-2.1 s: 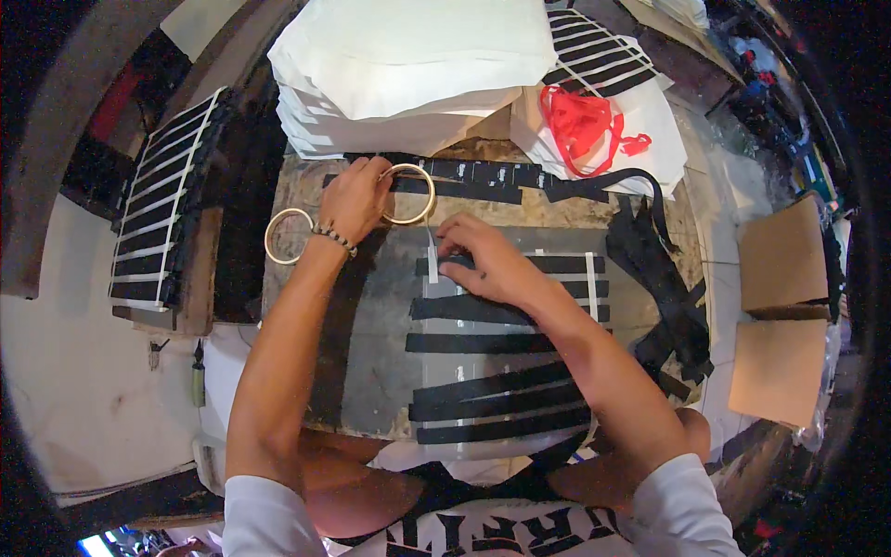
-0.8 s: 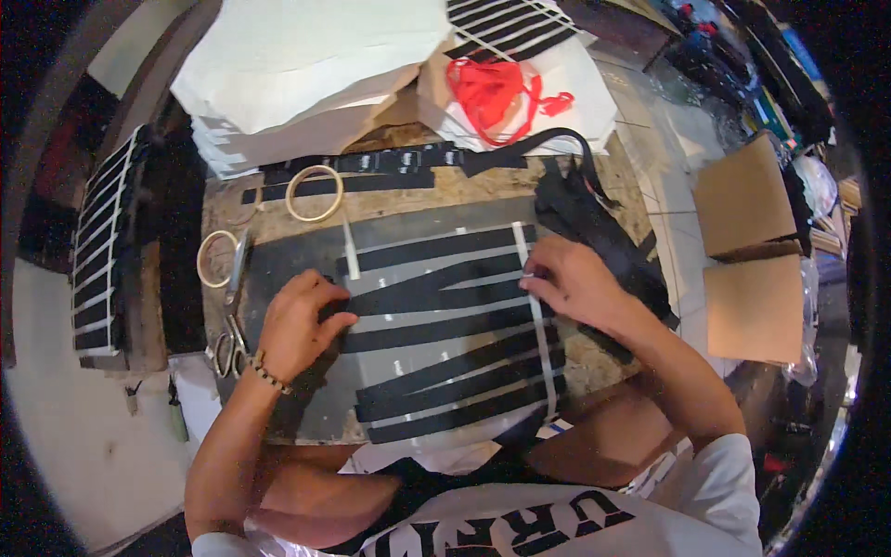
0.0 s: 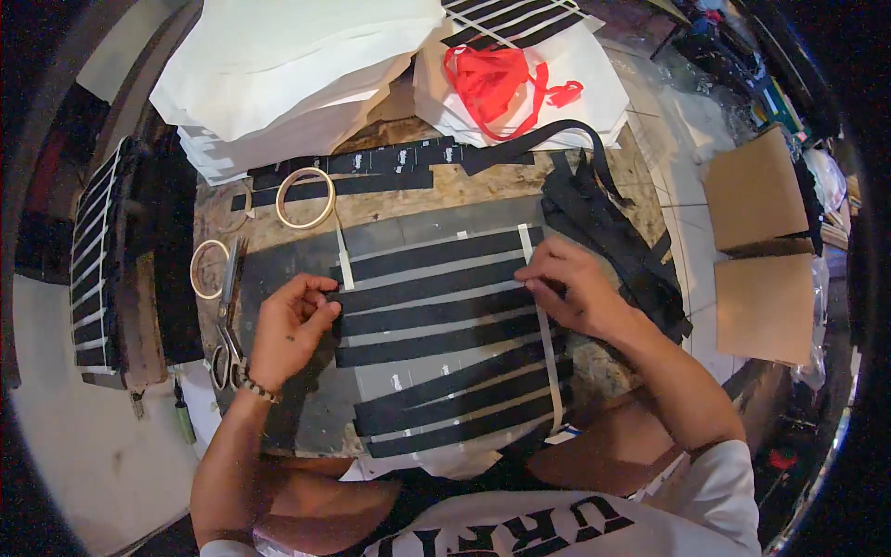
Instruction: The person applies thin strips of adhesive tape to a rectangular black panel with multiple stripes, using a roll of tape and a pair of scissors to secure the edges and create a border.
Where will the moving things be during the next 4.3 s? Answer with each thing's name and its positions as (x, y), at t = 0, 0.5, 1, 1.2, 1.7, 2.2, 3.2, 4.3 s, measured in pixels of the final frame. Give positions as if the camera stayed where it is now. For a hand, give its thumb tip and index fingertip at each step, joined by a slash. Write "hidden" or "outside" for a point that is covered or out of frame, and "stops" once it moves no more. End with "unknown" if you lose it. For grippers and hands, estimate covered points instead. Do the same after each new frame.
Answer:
left hand: (335, 307)/(333, 291) (346, 332)/(342, 319) (352, 357)/(344, 338) (338, 315)/(325, 301) (333, 308)/(323, 301) (329, 308)/(331, 302) (334, 311)/(336, 303) (337, 311)/(334, 304)
right hand: (539, 298)/(518, 285) (525, 304)/(516, 293) (530, 298)/(518, 286) (534, 271)/(530, 257) (531, 273)/(522, 265) (536, 279)/(517, 271) (539, 288)/(514, 271) (543, 290)/(512, 272)

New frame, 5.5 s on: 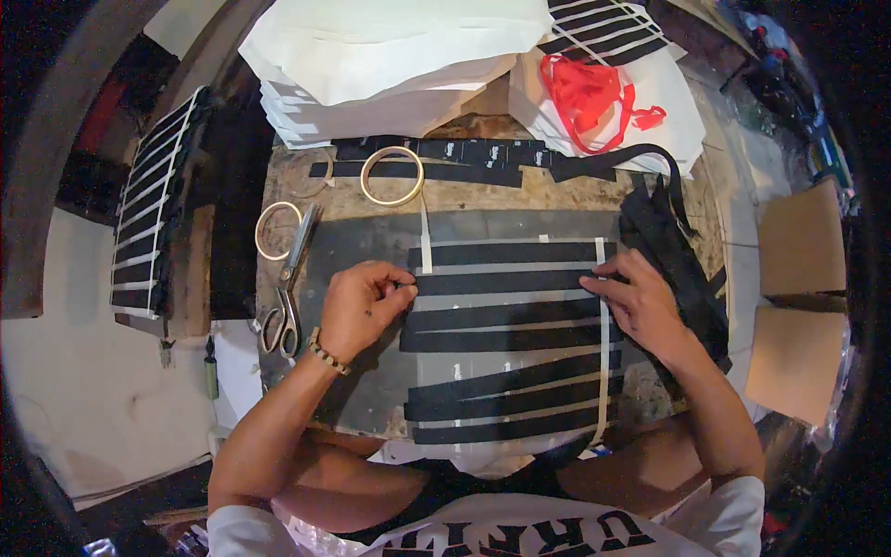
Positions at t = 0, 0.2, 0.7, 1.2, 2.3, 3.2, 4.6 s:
larger roll of thin tape: (393, 175) (393, 175) (393, 175) (393, 175) (393, 175) (383, 178) (393, 263)
left hand: (409, 293)/(404, 284) (410, 292)/(404, 281) (409, 292)/(403, 284) (408, 291)/(402, 285) (412, 290)/(406, 283) (356, 180)/(339, 160) (365, 250)/(355, 226)
right hand: (607, 298)/(587, 282) (607, 300)/(586, 283) (610, 298)/(587, 284) (611, 298)/(588, 282) (472, 310)/(446, 289) (470, 311)/(447, 291) (466, 314)/(435, 301)

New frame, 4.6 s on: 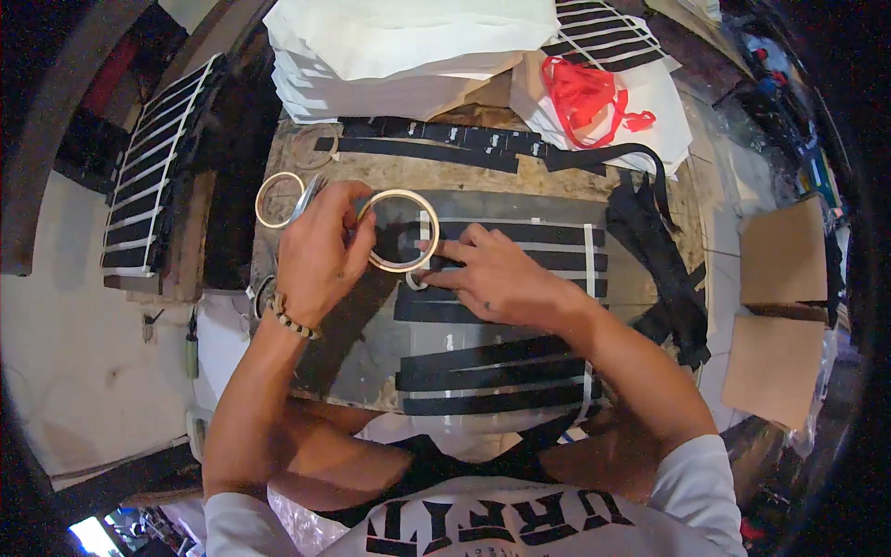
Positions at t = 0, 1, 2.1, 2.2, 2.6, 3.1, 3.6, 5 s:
larger roll of thin tape: (398, 230) (404, 222) (397, 218) (394, 209) (403, 198) (409, 179) stops
black fabric strip: (448, 297) (448, 297) (448, 297) (448, 297) (448, 297) (448, 297) (448, 297) (525, 281)
left hand: (370, 218)/(364, 194) (374, 208)/(368, 190) (368, 205)/(362, 186) (368, 198)/(363, 181) (378, 183)/(374, 167) (389, 162)/(386, 150) (389, 171)/(381, 158) (396, 288)/(397, 283)
right hand: (460, 290)/(431, 276) (560, 244)/(553, 233) (561, 249)/(551, 235) (561, 248)/(551, 234) (453, 272)/(450, 263) (444, 304)/(439, 293) (441, 307)/(438, 293) (591, 300)/(590, 291)

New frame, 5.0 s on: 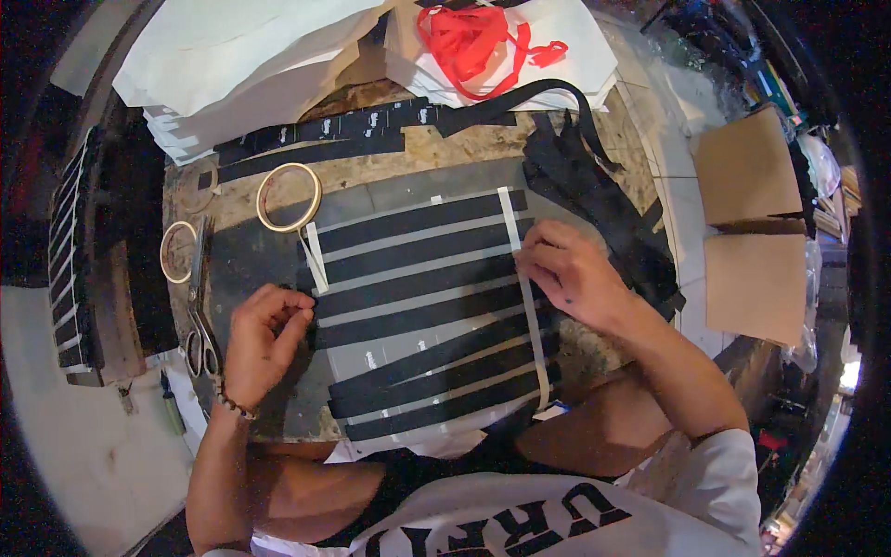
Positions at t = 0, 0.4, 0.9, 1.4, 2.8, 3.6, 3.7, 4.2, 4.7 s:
right hand: (527, 272)/(523, 262) (532, 264)/(528, 254) (535, 265)/(533, 255) (536, 263)/(533, 254) (537, 264)/(534, 251) (531, 262)/(530, 251) (532, 262)/(529, 250) (384, 323)/(356, 309) (372, 316)/(351, 304)

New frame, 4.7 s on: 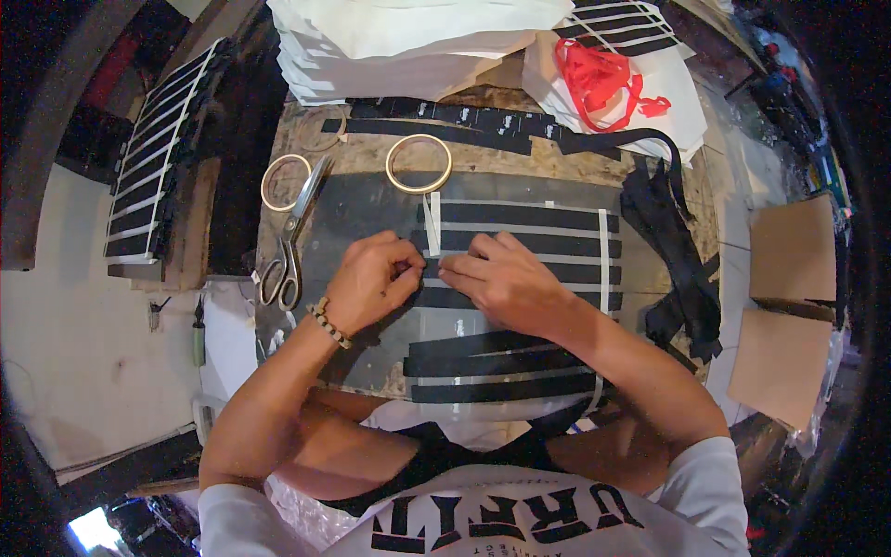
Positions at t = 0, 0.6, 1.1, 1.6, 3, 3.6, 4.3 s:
larger roll of thin tape: (419, 164) (419, 164) (389, 224) (407, 245) (416, 373) (420, 365) (425, 357)
left hand: (417, 272)/(417, 263) (398, 145)/(378, 134) (357, 207)/(348, 192) (375, 229)/(368, 212) (423, 404)/(407, 372) (432, 389)/(420, 350) (431, 378)/(420, 342)

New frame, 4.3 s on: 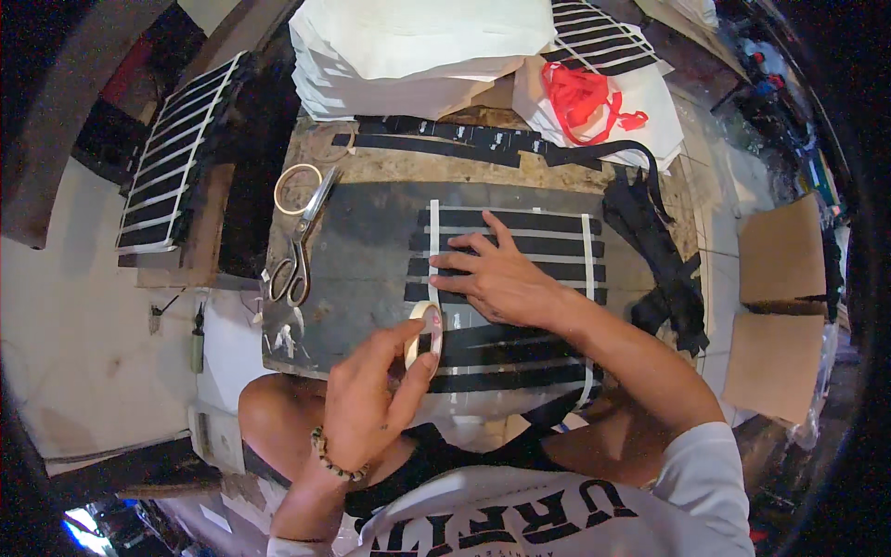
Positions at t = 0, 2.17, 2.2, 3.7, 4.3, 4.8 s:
larger roll of thin tape: (425, 338) (394, 406) (397, 388) (405, 161) stops
black fabric strip: (462, 294) (462, 294) (462, 294) (508, 295) (517, 293) (523, 291)
left hand: (430, 361)/(420, 328) (386, 410)/(396, 377) (380, 374)/(390, 341) (403, 142)/(399, 132) (398, 158)/(393, 143) (409, 298)/(400, 276)
right hand: (472, 294)/(435, 282) (453, 290)/(437, 275) (453, 290)/(438, 275) (459, 313)/(442, 298) (478, 301)/(466, 288) (595, 299)/(596, 292)

